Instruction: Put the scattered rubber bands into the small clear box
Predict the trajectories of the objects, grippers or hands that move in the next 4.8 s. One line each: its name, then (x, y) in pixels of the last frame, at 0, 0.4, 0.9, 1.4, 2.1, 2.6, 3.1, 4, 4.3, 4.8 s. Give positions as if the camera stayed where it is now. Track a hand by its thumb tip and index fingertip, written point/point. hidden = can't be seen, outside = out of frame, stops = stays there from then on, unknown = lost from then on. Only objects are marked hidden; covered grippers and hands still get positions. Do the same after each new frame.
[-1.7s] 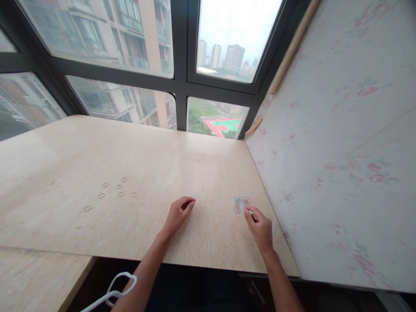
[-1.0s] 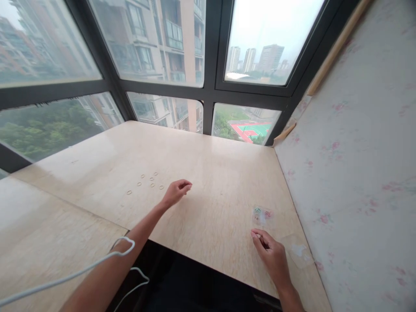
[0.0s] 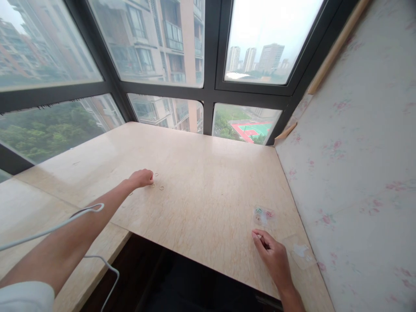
yellow rubber band: (153, 179) (185, 181) (264, 211) hidden hidden hidden hidden hidden hidden hidden
yellow rubber band: (156, 174) (156, 174) (156, 174) (156, 174) (156, 174) (156, 174) (178, 185) (245, 216) (261, 216) hidden
left hand: (151, 182)/(150, 183) (183, 181)/(182, 182) (260, 210)/(263, 207) (258, 212)/(261, 212) (219, 199)/(221, 201) unknown
right hand: (255, 235)/(252, 235) (255, 234)/(252, 234) (256, 233)/(252, 232) (257, 234)/(252, 233) (244, 226)/(242, 227) (156, 179)/(156, 176) (161, 180)/(161, 180) (241, 214)/(245, 217) (263, 217)/(264, 220) (250, 235)/(249, 236)

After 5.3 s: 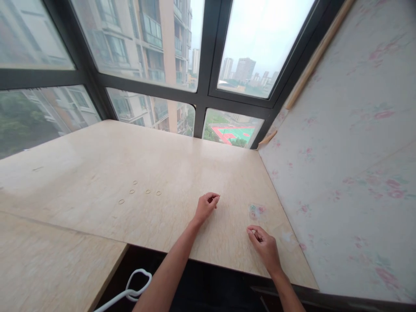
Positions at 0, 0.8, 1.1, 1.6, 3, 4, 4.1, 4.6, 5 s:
left hand: (219, 197)/(220, 198) (217, 197)/(218, 198) (217, 197)/(218, 197) (216, 196)/(217, 197) (159, 195)/(158, 199) (265, 208)/(266, 210) (265, 209)/(267, 210) (236, 206)/(238, 208) (230, 203)/(234, 208)
right hand: (249, 231)/(248, 232) (248, 231)/(246, 232) (248, 230)/(247, 232) (249, 230)/(248, 231) (249, 231)/(249, 231) (251, 228)/(248, 230) (252, 228)/(248, 230) (251, 229)/(248, 230) (207, 201)/(205, 202)

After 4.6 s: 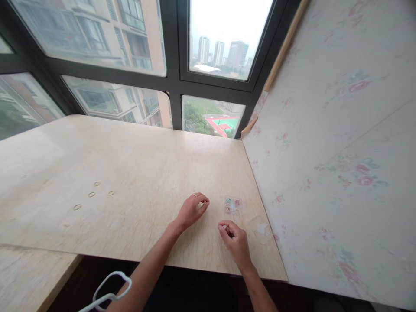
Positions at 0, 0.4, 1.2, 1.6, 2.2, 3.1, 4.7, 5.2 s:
yellow rubber band: (111, 192) (111, 192) (114, 199) (124, 204) (176, 201) (241, 208) hidden hidden
left hand: (207, 203)/(209, 204) (201, 200)/(206, 205) (202, 199)/(204, 199) (198, 194)/(201, 194) unknown
right hand: (221, 226)/(219, 228) (164, 202)/(165, 204) (113, 199)/(114, 199) (126, 208)/(122, 207) (173, 199)/(181, 200) (241, 211)/(242, 209) unknown

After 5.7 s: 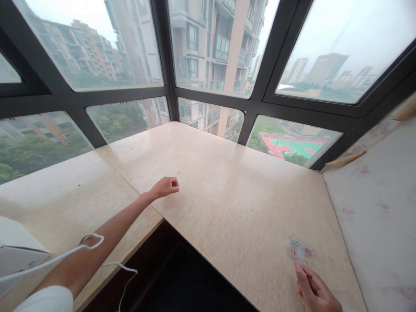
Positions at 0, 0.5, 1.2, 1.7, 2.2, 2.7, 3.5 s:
yellow rubber band: (177, 185) (221, 187) (308, 246) hidden hidden hidden hidden
left hand: (177, 188)/(176, 189) (224, 188)/(220, 189) (305, 247)/(308, 252) (311, 255)/(308, 258) (308, 246)/(308, 249) (319, 241)/(326, 242) (332, 248)/(331, 251)

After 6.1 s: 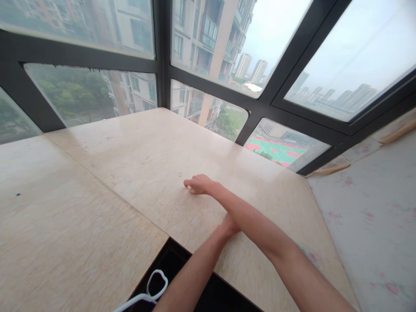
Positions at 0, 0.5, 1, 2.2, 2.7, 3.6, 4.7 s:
yellow rubber band: hidden (197, 188) (249, 203) (335, 270) hidden hidden hidden
right hand: (191, 190)/(188, 188) (201, 192)/(199, 191) (245, 202)/(247, 203) (333, 270)/(324, 263) (312, 273)/(301, 265) (311, 277)/(299, 270) (307, 276)/(297, 270)

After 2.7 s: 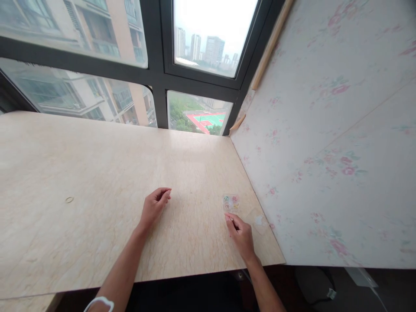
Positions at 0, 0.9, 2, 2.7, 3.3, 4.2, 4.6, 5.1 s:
yellow rubber band: (69, 199) (69, 199) hidden (117, 189) (180, 190) (238, 200) (239, 200) hidden
left hand: (170, 192)/(171, 192) (112, 192)/(114, 190) (72, 203)/(80, 198) (114, 192)/(119, 189) (179, 190)/(180, 190) (243, 201)/(238, 202) (240, 199)/(242, 201) (236, 203)/(239, 205)

